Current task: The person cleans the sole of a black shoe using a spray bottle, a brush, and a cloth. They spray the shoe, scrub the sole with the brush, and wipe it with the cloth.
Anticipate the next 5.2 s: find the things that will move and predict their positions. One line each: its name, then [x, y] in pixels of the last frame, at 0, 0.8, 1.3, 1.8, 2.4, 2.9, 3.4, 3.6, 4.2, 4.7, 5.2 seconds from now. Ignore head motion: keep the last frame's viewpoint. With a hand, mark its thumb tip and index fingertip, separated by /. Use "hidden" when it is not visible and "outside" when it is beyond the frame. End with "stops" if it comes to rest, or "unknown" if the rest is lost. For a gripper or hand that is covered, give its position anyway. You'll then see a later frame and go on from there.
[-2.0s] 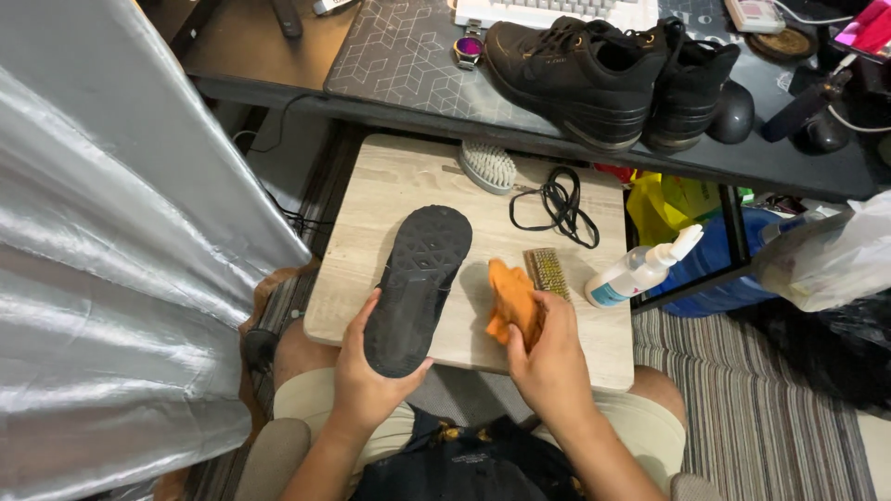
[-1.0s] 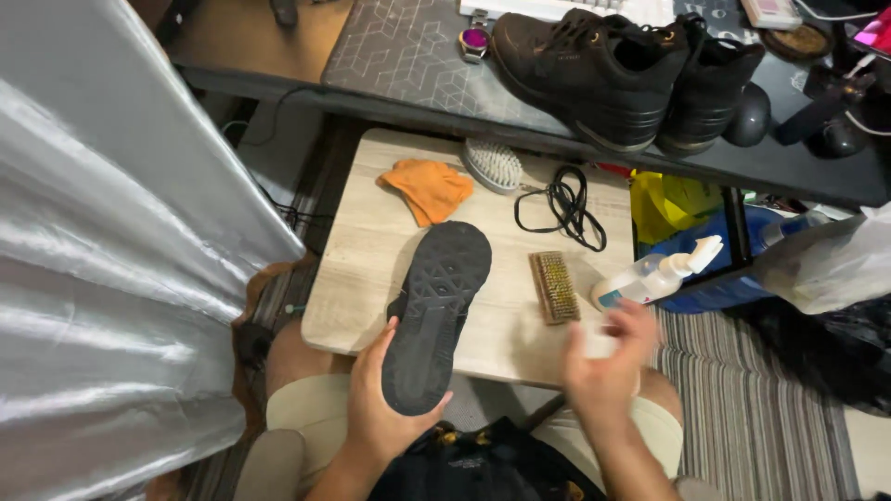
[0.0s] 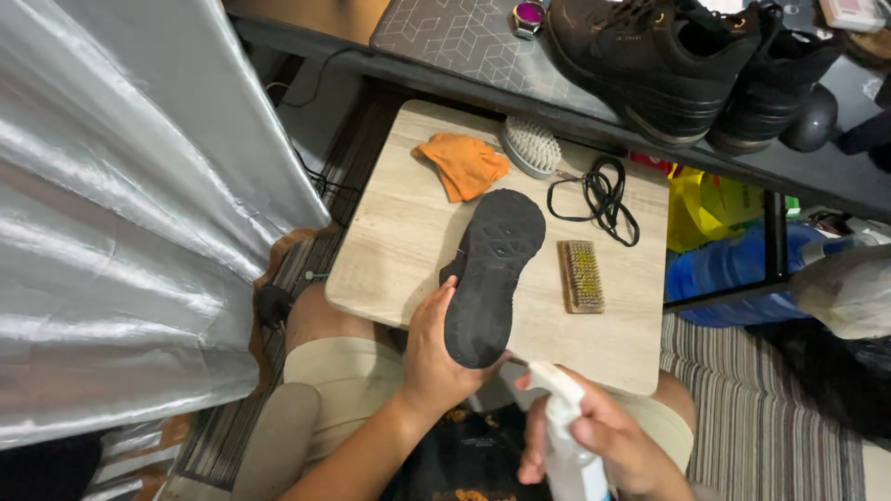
black shoe with treaded sole: [491, 277] [497, 274] [497, 275] [499, 276] [492, 286] [475, 290] [477, 287] [480, 278] [484, 274] stops
white spray bottle: [571, 452] [550, 439] [555, 430] [542, 423] [696, 281] stops
wooden scrub brush: [581, 276] [581, 276] [581, 276] [581, 276] [581, 276] [581, 276] [585, 270] [579, 284] [497, 284] [461, 277] [437, 252]
left hand: [507, 355]/[448, 287] [507, 363]/[456, 286] [509, 354]/[456, 284] [505, 357]/[458, 285] [497, 362]/[449, 290] [478, 367]/[426, 300] [481, 364]/[428, 298] [487, 354]/[435, 287] [492, 351]/[441, 282] stops
right hand: [582, 421]/[523, 372] [538, 386]/[507, 370] [539, 372]/[512, 358] [527, 396]/[508, 362] [707, 265]/[735, 236] [680, 304]/[729, 283] [568, 293]/[617, 268] [565, 305]/[623, 272] [498, 314]/[494, 272] [469, 312]/[457, 277] [445, 281]/[432, 250]

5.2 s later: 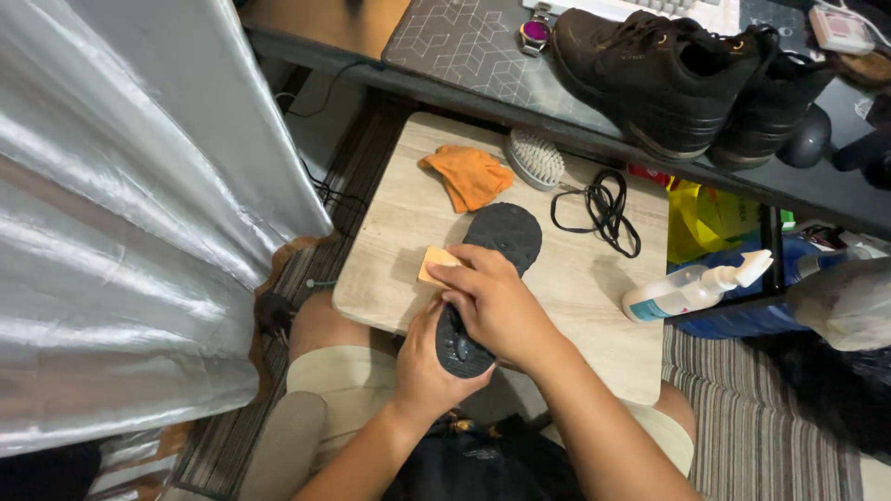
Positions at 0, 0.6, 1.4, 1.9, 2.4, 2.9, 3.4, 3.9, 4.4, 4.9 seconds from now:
black shoe with treaded sole: [483, 287] [486, 290] [490, 291] [495, 281] [495, 277] [497, 281] stops
wooden scrub brush: [444, 269] [450, 267] [521, 299] [492, 266] [473, 267] [470, 267] [481, 276] [499, 281] [532, 282] [543, 300]
left hand: [491, 363]/[445, 295] [493, 368]/[448, 296] [492, 368]/[449, 302] [509, 352]/[453, 288] [508, 355]/[461, 286] [509, 362]/[464, 291] [513, 360]/[470, 290] [514, 359]/[460, 293] stops
right hand: [449, 297]/[437, 267] [452, 296]/[440, 265] [521, 336]/[511, 302] [498, 293]/[487, 264] [473, 297]/[461, 264] [467, 295]/[458, 265] [475, 303]/[466, 272] [493, 317]/[483, 282] [527, 312]/[521, 280] [544, 324]/[529, 298]

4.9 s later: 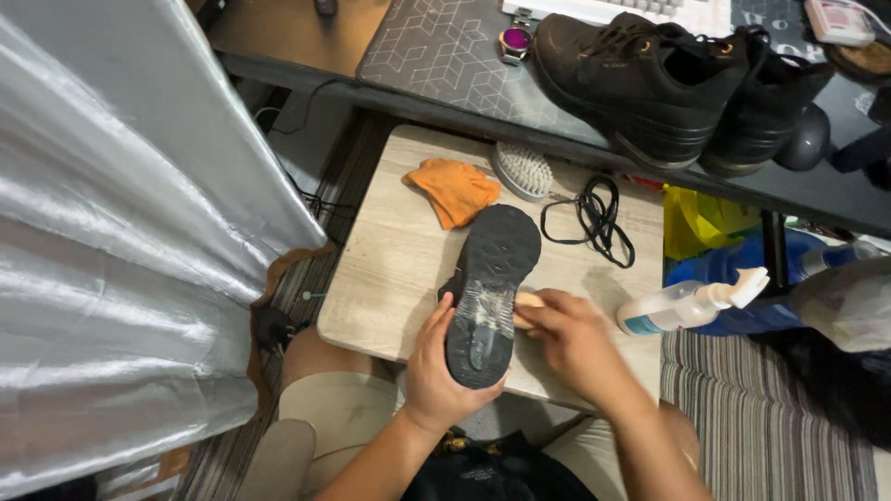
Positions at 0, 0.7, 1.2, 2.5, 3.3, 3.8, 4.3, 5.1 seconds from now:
wooden scrub brush: [530, 310] [450, 289] [455, 291] [486, 306] [516, 304] [511, 292] [482, 280] [528, 302]
right hand: [535, 332]/[519, 307] [453, 316]/[437, 287] [458, 320]/[442, 288] [492, 334]/[477, 303] [517, 332]/[504, 300] [515, 319]/[500, 290] [488, 306]/[472, 278] [524, 332]/[516, 296]

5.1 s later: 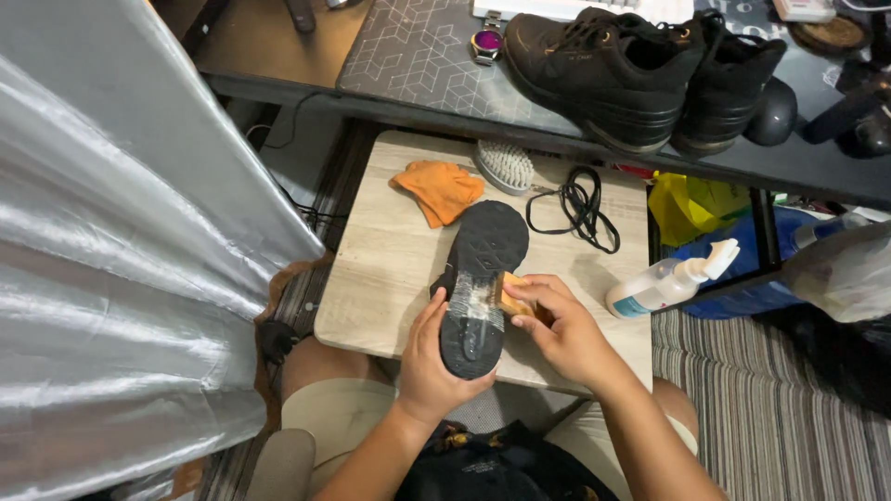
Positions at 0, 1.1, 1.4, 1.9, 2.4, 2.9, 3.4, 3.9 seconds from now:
wooden scrub brush: [519, 295] [480, 326] [467, 323] [488, 334] [492, 338] [471, 312] [438, 285] [444, 290]
left hand: [492, 367]/[442, 303] [492, 363]/[442, 304] [494, 363]/[439, 305] [495, 366]/[440, 304] [495, 363]/[446, 306] [479, 348]/[442, 305] stops
right hand: [518, 325]/[507, 290] [489, 358]/[465, 321] [470, 355]/[451, 320] [477, 364]/[475, 323] [478, 371]/[478, 328] [460, 345]/[458, 304] [427, 315]/[423, 278] [429, 322]/[425, 284]

